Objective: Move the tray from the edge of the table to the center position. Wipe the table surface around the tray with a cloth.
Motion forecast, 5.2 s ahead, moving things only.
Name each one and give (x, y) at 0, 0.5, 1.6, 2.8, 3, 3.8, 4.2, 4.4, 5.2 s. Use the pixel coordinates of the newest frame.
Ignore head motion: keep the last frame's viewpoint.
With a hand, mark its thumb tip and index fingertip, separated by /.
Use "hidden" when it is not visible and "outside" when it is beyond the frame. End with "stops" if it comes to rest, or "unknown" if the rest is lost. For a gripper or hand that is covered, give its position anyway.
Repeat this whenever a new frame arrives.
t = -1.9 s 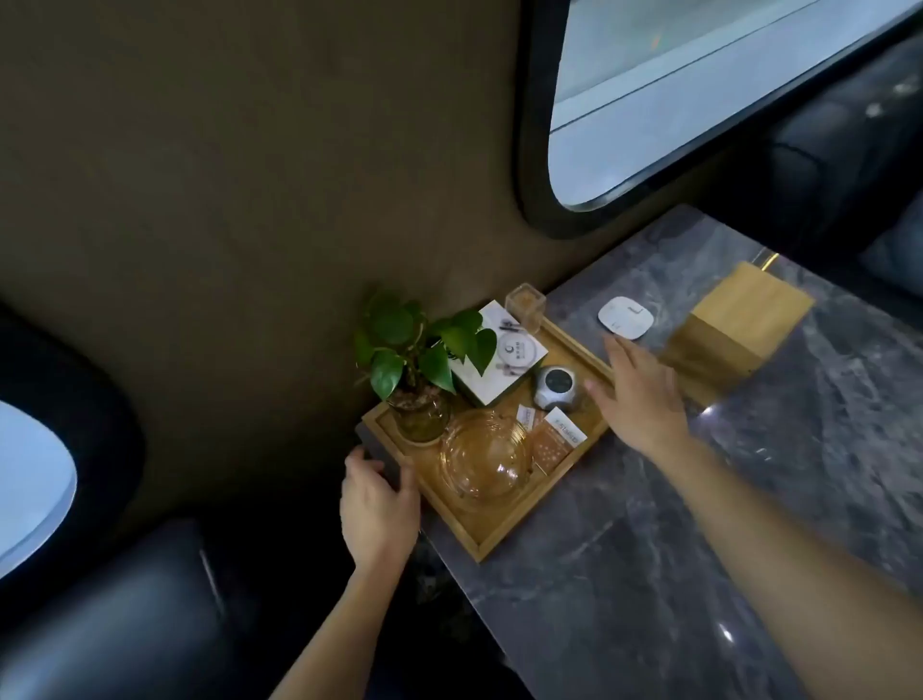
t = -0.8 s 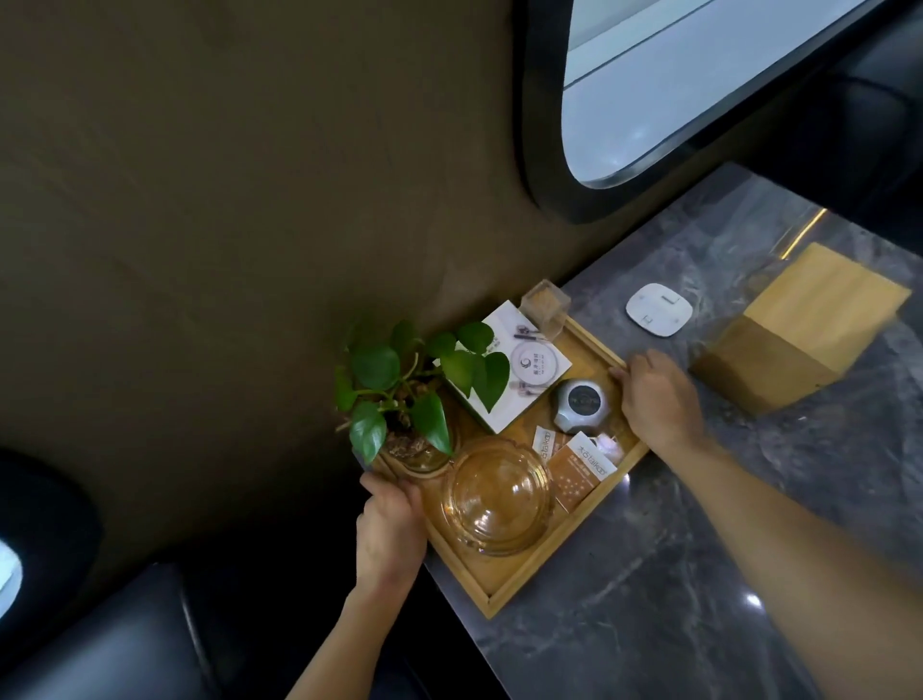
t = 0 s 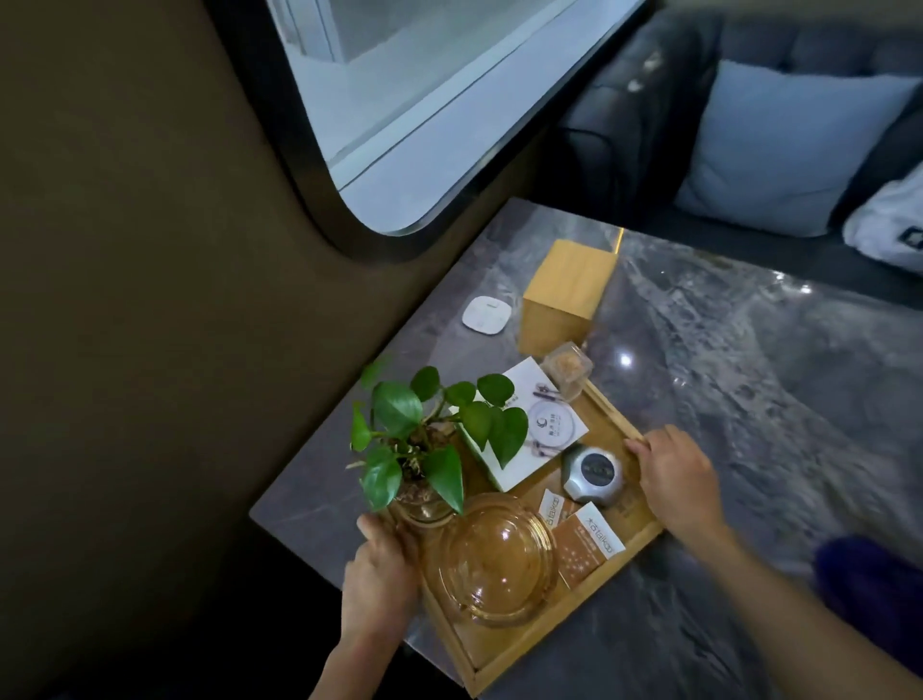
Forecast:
wooden tray with plant and small items: (516, 512) (628, 520) (636, 517) (642, 505) stops
purple cloth: (873, 595) (873, 595) (873, 595) outside outside (904, 648) (889, 640) (888, 642) (695, 578)
left hand: (397, 527)/(386, 535) (519, 493)/(493, 475) (529, 500)/(502, 498) (891, 623)/(919, 596) outside (871, 641)/(861, 594) (532, 563)/(489, 532) (502, 563)/(455, 530) (475, 546)/(427, 516)
right hand: (632, 454)/(651, 472) (772, 492)/(779, 512) (794, 500)/(792, 511) outside outside (866, 653)/(868, 589) (883, 636)/(870, 587) (881, 633)/(871, 586) (716, 574)/(699, 538)

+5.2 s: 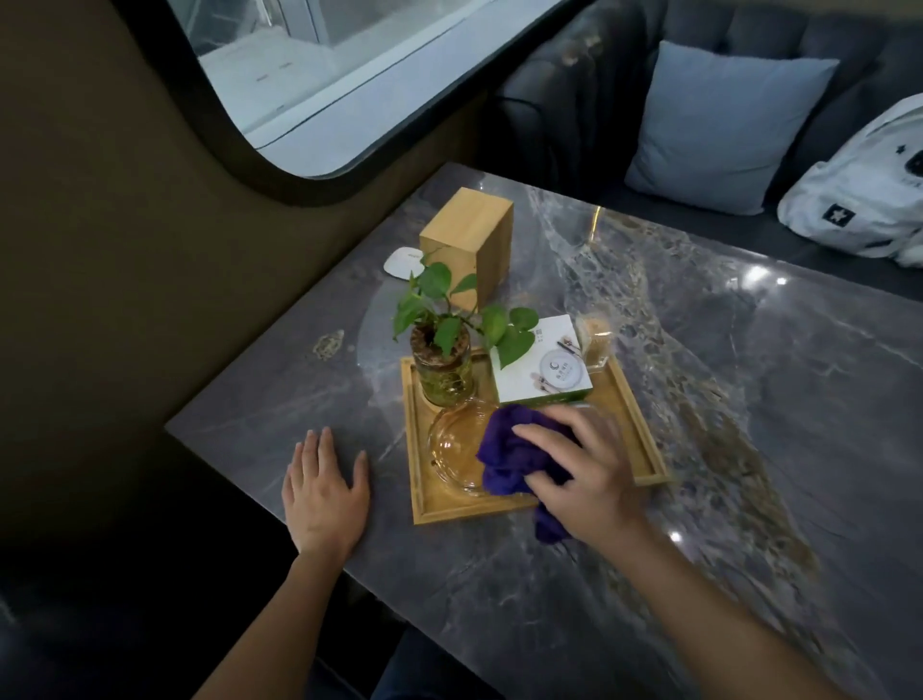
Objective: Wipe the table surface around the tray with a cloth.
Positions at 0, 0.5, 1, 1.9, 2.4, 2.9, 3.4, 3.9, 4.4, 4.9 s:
purple cloth: (525, 459) (337, 407) (340, 341) (362, 322) (326, 331) (306, 393) (303, 411) (218, 466) (337, 346) (284, 502)
left hand: (361, 451)/(322, 427) (281, 415)/(232, 399) (273, 410)/(224, 392) (284, 423)/(248, 418) (285, 423)/(245, 414) (243, 436)/(233, 411) (178, 426)/(174, 416) (138, 359)/(150, 344) (218, 380)/(205, 376) (250, 394)/(229, 372)
right hand: (535, 450)/(521, 420) (347, 395)/(340, 367) (354, 317)/(366, 295) (369, 298)/(381, 291) (285, 324)/(311, 299) (273, 409)/(278, 394) (282, 421)/(284, 395) (197, 452)/(192, 434) (321, 350)/(328, 321) (254, 519)/(242, 496)

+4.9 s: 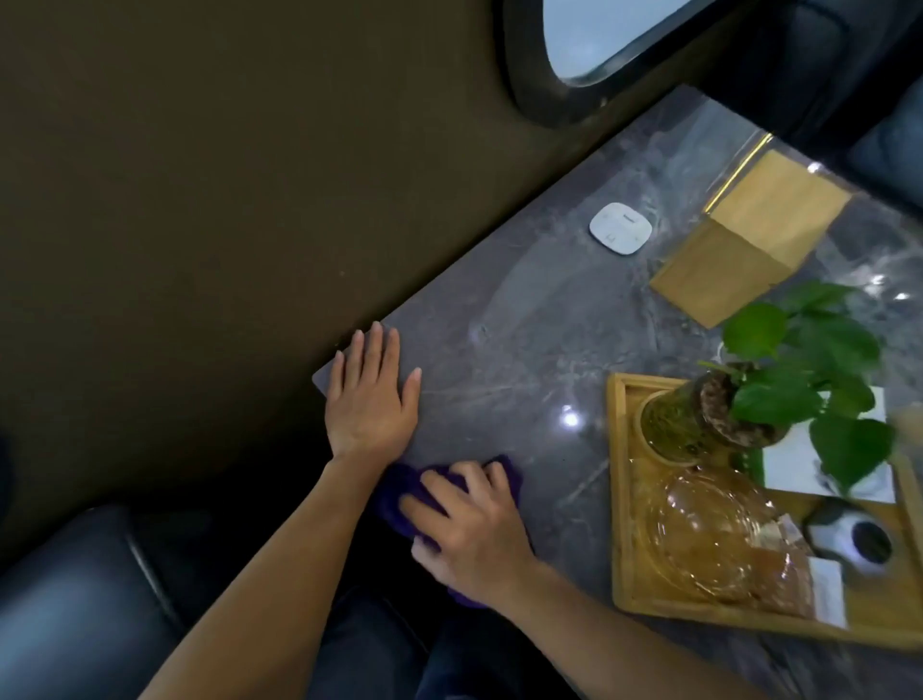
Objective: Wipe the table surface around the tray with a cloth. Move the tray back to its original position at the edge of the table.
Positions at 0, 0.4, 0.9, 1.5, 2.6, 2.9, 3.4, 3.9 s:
wooden tray with plant and small items: (764, 508) (764, 508) (764, 508) (764, 508) (764, 508) (764, 508) (756, 509) (747, 501)
purple cloth: (450, 517) (490, 477) (515, 492) (758, 634) outside outside stops
left hand: (416, 364)/(389, 325) (414, 367)/(387, 328) (419, 366)/(389, 333) (775, 517)/(722, 520) outside outside (632, 495)/(589, 464) (641, 479)/(611, 476)
right hand: (418, 533)/(406, 500) (488, 471)/(477, 435) (506, 479)/(498, 442) (742, 599)/(744, 541) outside outside (912, 554)/(912, 561) (922, 547)/(911, 565)

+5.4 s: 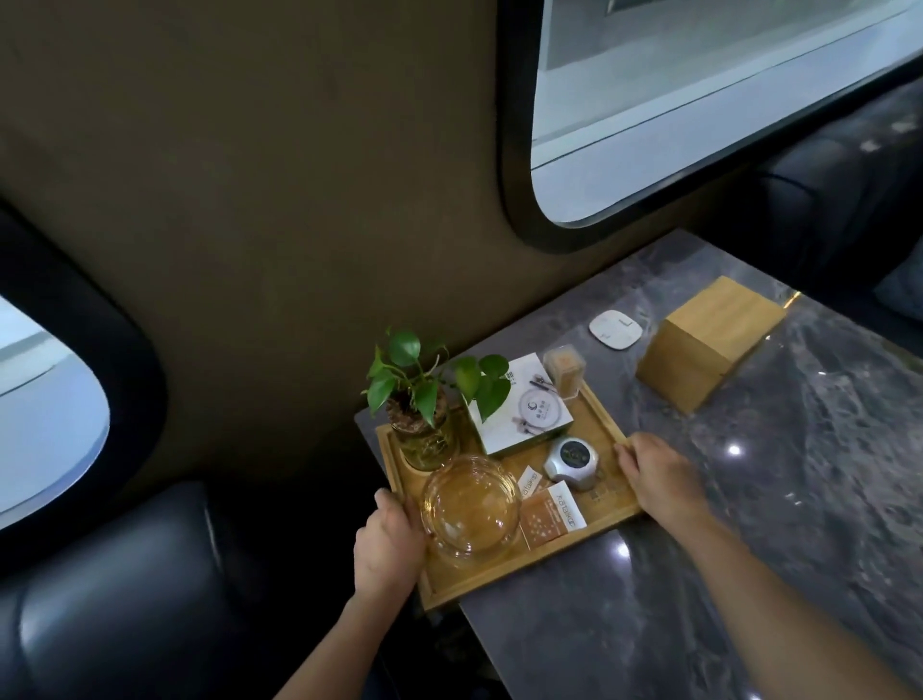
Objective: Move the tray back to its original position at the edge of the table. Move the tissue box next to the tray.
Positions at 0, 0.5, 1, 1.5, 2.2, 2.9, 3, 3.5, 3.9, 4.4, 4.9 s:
wooden tray with plant and small items: (502, 481) (503, 477) (503, 473) (473, 436) (467, 431) (467, 421) stops
wooden tissue box: (708, 342) (708, 342) (708, 342) (708, 342) (708, 342) (708, 342) (708, 342) (746, 345) (767, 361) (692, 351) (678, 361)
left hand: (409, 491)/(403, 509) (430, 526)/(403, 513) (485, 579)/(400, 514) (453, 533)/(383, 475) (443, 530)/(375, 475) (653, 349)/(643, 352) (666, 318)/(668, 325) (737, 349)/(743, 339) (708, 355)/(720, 347) (668, 328)/(666, 335) (666, 331)/(661, 325)
right hand: (618, 444)/(633, 458) (656, 453)/(677, 459) (644, 466)/(644, 489) (600, 415)/(605, 441) (594, 406)/(599, 428) (746, 367)/(734, 370) (768, 351)/(767, 351) (718, 313)/(808, 314) (735, 336)/(835, 324) (731, 338)/(739, 340) (712, 365)/(701, 362)

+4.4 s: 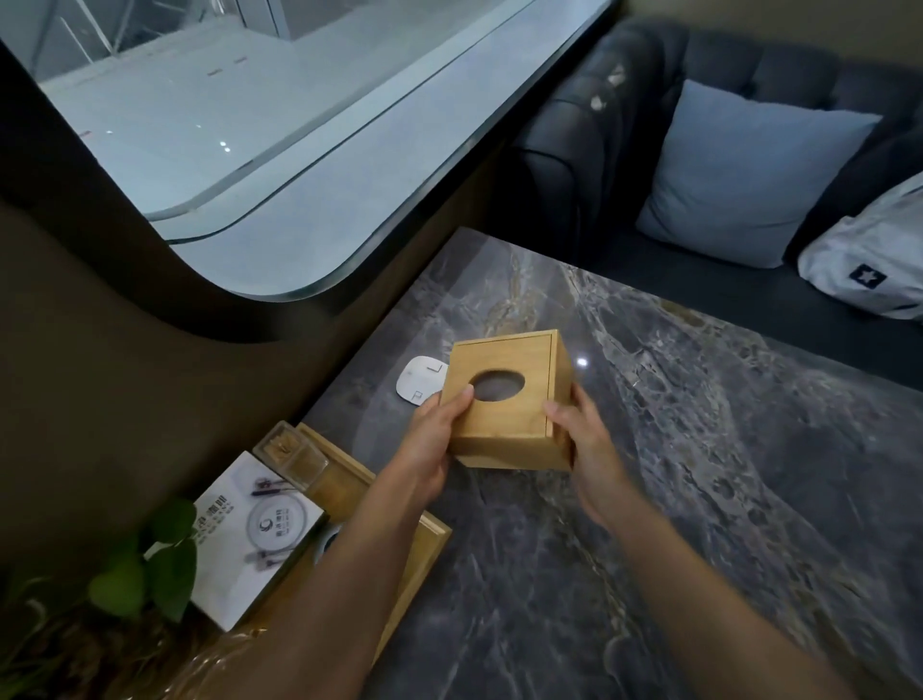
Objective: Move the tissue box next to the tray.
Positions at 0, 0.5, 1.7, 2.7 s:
wooden tissue box: (508, 400) (498, 410) (408, 408) (351, 379)
left hand: (475, 386)/(477, 387) (472, 392)/(467, 379) (457, 440)/(437, 394) (397, 409)/(379, 361)
right hand: (537, 400)/(548, 372) (531, 413)/(521, 402) (464, 389)/(472, 357) (434, 360)/(446, 353)

